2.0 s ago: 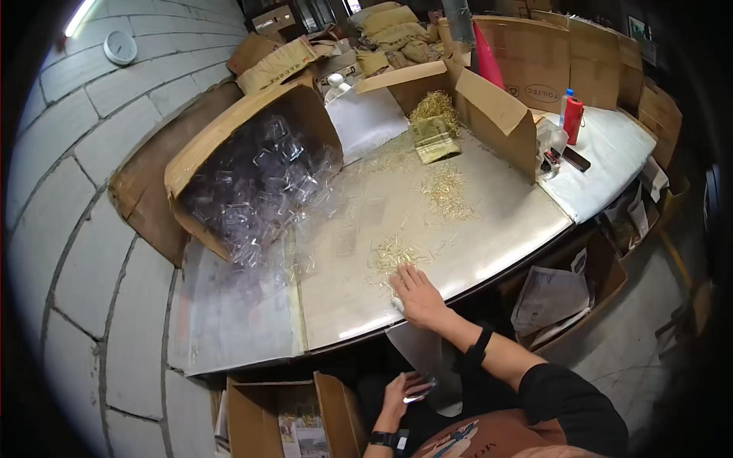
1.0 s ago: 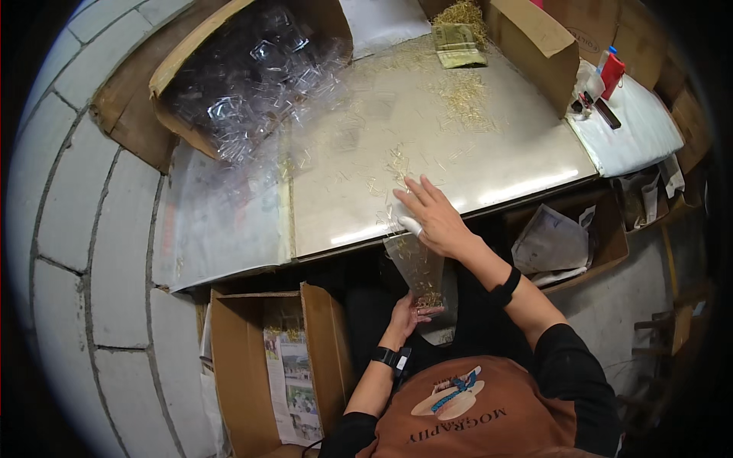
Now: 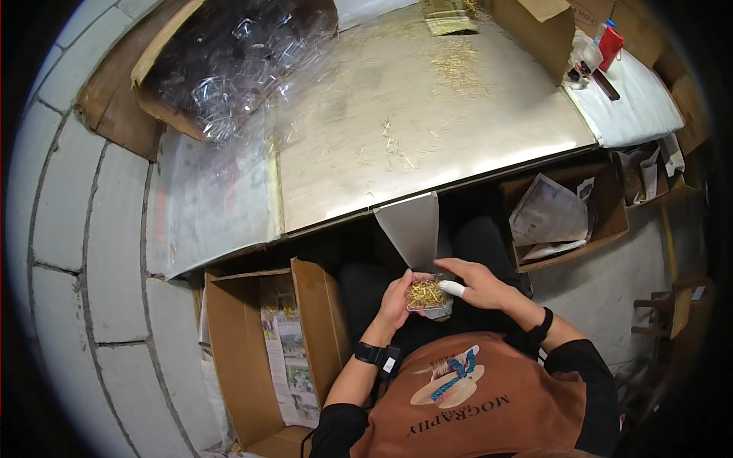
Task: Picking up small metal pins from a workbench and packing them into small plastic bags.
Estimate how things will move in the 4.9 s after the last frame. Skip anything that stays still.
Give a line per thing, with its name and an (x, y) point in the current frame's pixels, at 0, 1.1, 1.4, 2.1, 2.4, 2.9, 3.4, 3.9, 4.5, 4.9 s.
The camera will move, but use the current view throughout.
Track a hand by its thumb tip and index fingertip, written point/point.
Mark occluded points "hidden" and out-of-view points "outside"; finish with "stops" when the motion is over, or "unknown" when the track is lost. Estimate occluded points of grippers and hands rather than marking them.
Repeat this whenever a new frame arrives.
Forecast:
small clear plastic box: (426, 295) (420, 282) (418, 283) (407, 278) (404, 271) (424, 283) (423, 280) (301, 289) (344, 324) hidden
bunch of gold metal pins: (425, 294) (419, 282) (417, 283) (407, 276) (400, 274) (424, 284) (423, 279) (301, 289) (344, 324) hidden
left hand: (409, 270)/(431, 277) (406, 263)/(414, 259) (404, 261)/(414, 257) (414, 289)/(406, 256) (409, 284)/(402, 254) (426, 291)/(426, 263) (417, 280)/(417, 258) (264, 287)/(288, 276) (333, 332)/(334, 333) (310, 330)/(309, 331)
right hand: (444, 285)/(438, 262) (435, 290)/(422, 261) (433, 291)/(416, 264) (429, 288)/(418, 259) (424, 294)/(408, 271) (418, 265)/(416, 261) (431, 260)/(419, 243) (396, 253)/(383, 226) (389, 257)/(379, 241) (407, 245)/(395, 228)

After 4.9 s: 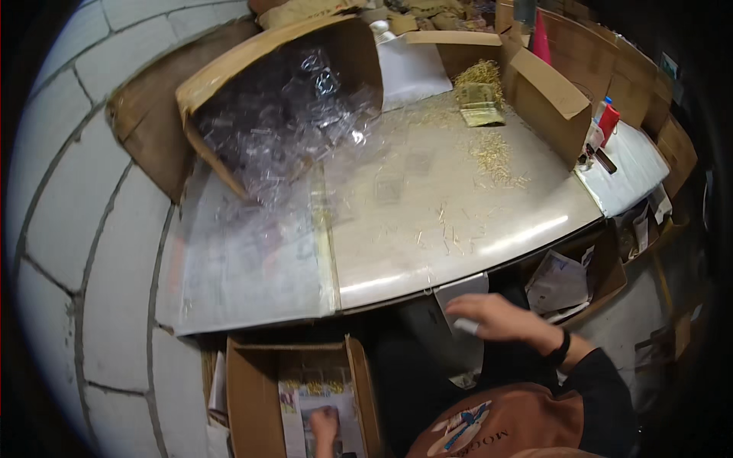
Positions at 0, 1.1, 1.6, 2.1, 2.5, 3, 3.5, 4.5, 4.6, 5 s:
small clear plastic box: (388, 191) (392, 238) (442, 366) (457, 352) (457, 350) (462, 363) (475, 346) (468, 352) (469, 351) (466, 345)
bunch of gold metal pins: (494, 158) (479, 174) (452, 209) (457, 240) (457, 346) (464, 362) (466, 359) (472, 351) (474, 351) (470, 344)
left hand: (330, 408)/(328, 408) (368, 239)/(372, 238) (425, 351)/(436, 350) (435, 338)/(451, 335) (434, 335)/(449, 333) (444, 347)/(460, 350) (442, 331)/(459, 330) (449, 345)/(453, 338) (452, 344)/(457, 338) (446, 340)/(450, 334)
right hand: (461, 322)/(449, 307) (456, 214)/(464, 187) (432, 230)/(443, 203) (443, 252)/(445, 229) (480, 303)/(472, 287) (502, 338)/(494, 327) (474, 364)/(467, 350) (487, 335)/(481, 331) (481, 336)/(477, 338) (477, 336)/(478, 341)

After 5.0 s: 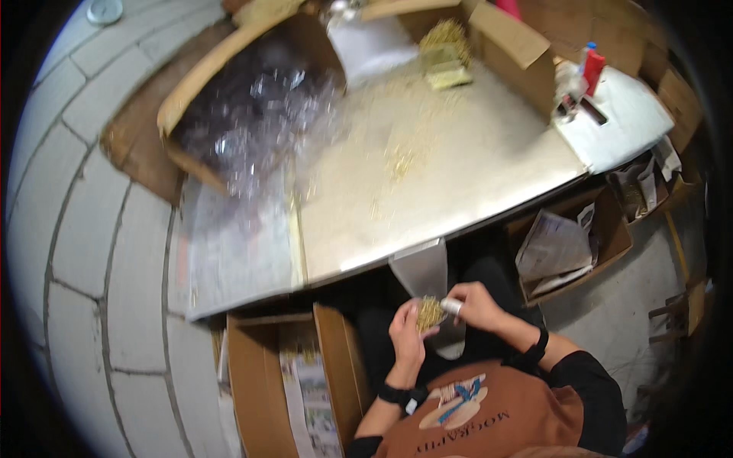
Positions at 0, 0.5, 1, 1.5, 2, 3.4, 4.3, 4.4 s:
small clear plastic box: (429, 313) (417, 301) (412, 304) (405, 302) (421, 313) (436, 320) (437, 331) (437, 331)
bunch of gold metal pins: (429, 313) (417, 301) (412, 304) (405, 302) (421, 313) (436, 320) (437, 331) (437, 331)
left hand: (413, 308)/(419, 302) (401, 295)/(405, 289) (395, 299)/(400, 293) (383, 299)/(392, 291) (406, 307)/(411, 301) (415, 304)/(429, 303) (421, 315)/(438, 318) (418, 313)/(437, 317)
right hand: (443, 304)/(446, 308) (433, 294)/(432, 294) (431, 298)/(431, 291) (430, 299)/(428, 299) (435, 303)/(437, 299) (399, 215)/(393, 201) (475, 311)/(467, 298) (464, 315)/(454, 299)

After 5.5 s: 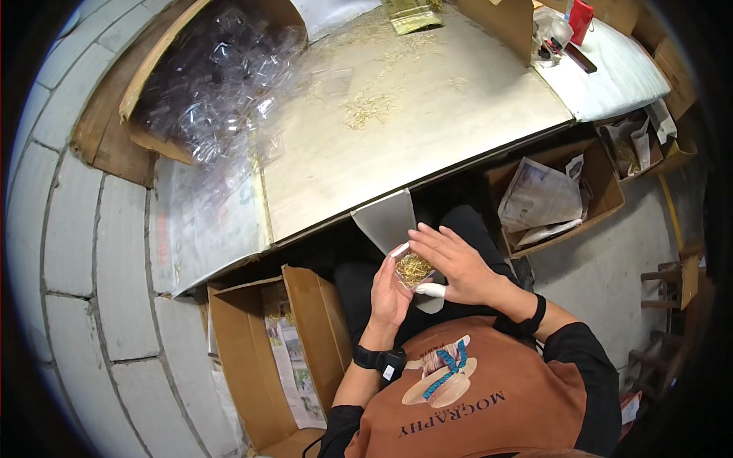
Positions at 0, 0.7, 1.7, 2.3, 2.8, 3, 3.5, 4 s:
small clear plastic box: (413, 268) (402, 268) (419, 269) (414, 256) (264, 298) (262, 331) (328, 326) hidden
bunch of gold metal pins: (413, 268) (401, 271) (418, 269) (414, 256) (264, 298) (262, 331) (328, 326) hidden
left hand: (391, 259)/(408, 244) (401, 278)/(400, 249) (405, 262)/(411, 251) (400, 249)/(402, 238) (242, 304)/(252, 290) (247, 336)/(252, 325) (321, 334)/(323, 334) (271, 199)/(272, 195)
right hand: (424, 285)/(414, 245) (421, 288)/(404, 262) (426, 242)/(419, 236) (425, 255)/(407, 223) (427, 247)/(415, 227) (412, 246)/(398, 226) (395, 264)/(379, 247) (441, 69)/(441, 55)

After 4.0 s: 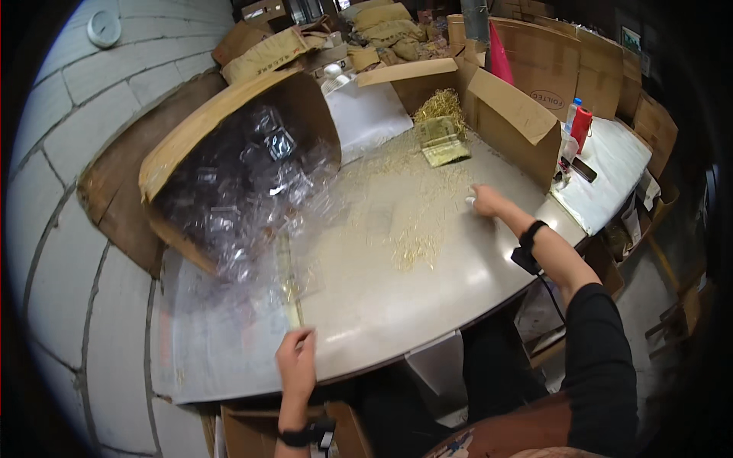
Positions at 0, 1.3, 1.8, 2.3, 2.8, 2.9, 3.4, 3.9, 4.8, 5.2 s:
small clear plastic box: (378, 220) (368, 310) (400, 419) (447, 397) (451, 404) (449, 409) (450, 408) (459, 402) (456, 399) (451, 401)
bunch of gold metal pins: (415, 246) (409, 258) (398, 280) (445, 385) (450, 405) (449, 409) (447, 409) (461, 404) (461, 402) (453, 403)
left hand: (311, 339)/(310, 335) (342, 305)/(344, 302) (381, 418)/(384, 410) (427, 386)/(442, 380) (430, 396)/(444, 390) (429, 398)/(444, 394) (425, 388)/(443, 385) (428, 384)/(447, 376) (439, 391)/(444, 381) (430, 394)/(435, 382)
right hand: (466, 205)/(463, 190) (407, 285)/(404, 260) (395, 305)/(389, 280) (445, 363)/(432, 348) (477, 393)/(463, 385) (476, 397)/(465, 383) (461, 417)/(445, 402) (464, 405)/(457, 394) (466, 409)/(455, 375) (462, 404)/(448, 381)

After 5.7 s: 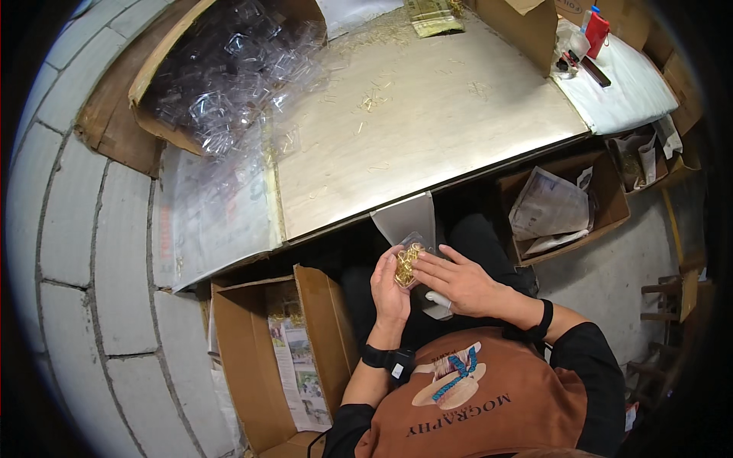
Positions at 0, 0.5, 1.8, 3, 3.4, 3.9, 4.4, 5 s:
small clear plastic box: (410, 262) (414, 252) (425, 252) (425, 264) (383, 285) (407, 281) (429, 275) (418, 280)
bunch of gold metal pins: (408, 263) (409, 252) (425, 252) (423, 264) (382, 288) (405, 281) (429, 275) (417, 282)
left hand: (391, 256)/(401, 246) (410, 256)/(405, 241) (426, 256)/(417, 236) (411, 250)/(420, 240) (371, 280)/(377, 274) (388, 267)/(403, 266) (414, 255)/(428, 253) (408, 264)/(422, 263)
right hand: (438, 294)/(416, 270) (441, 281)/(420, 261) (450, 258)/(444, 235) (440, 267)/(420, 237) (386, 163)/(378, 139) (409, 169)/(388, 148) (434, 254)/(410, 238) (445, 288)/(425, 271)

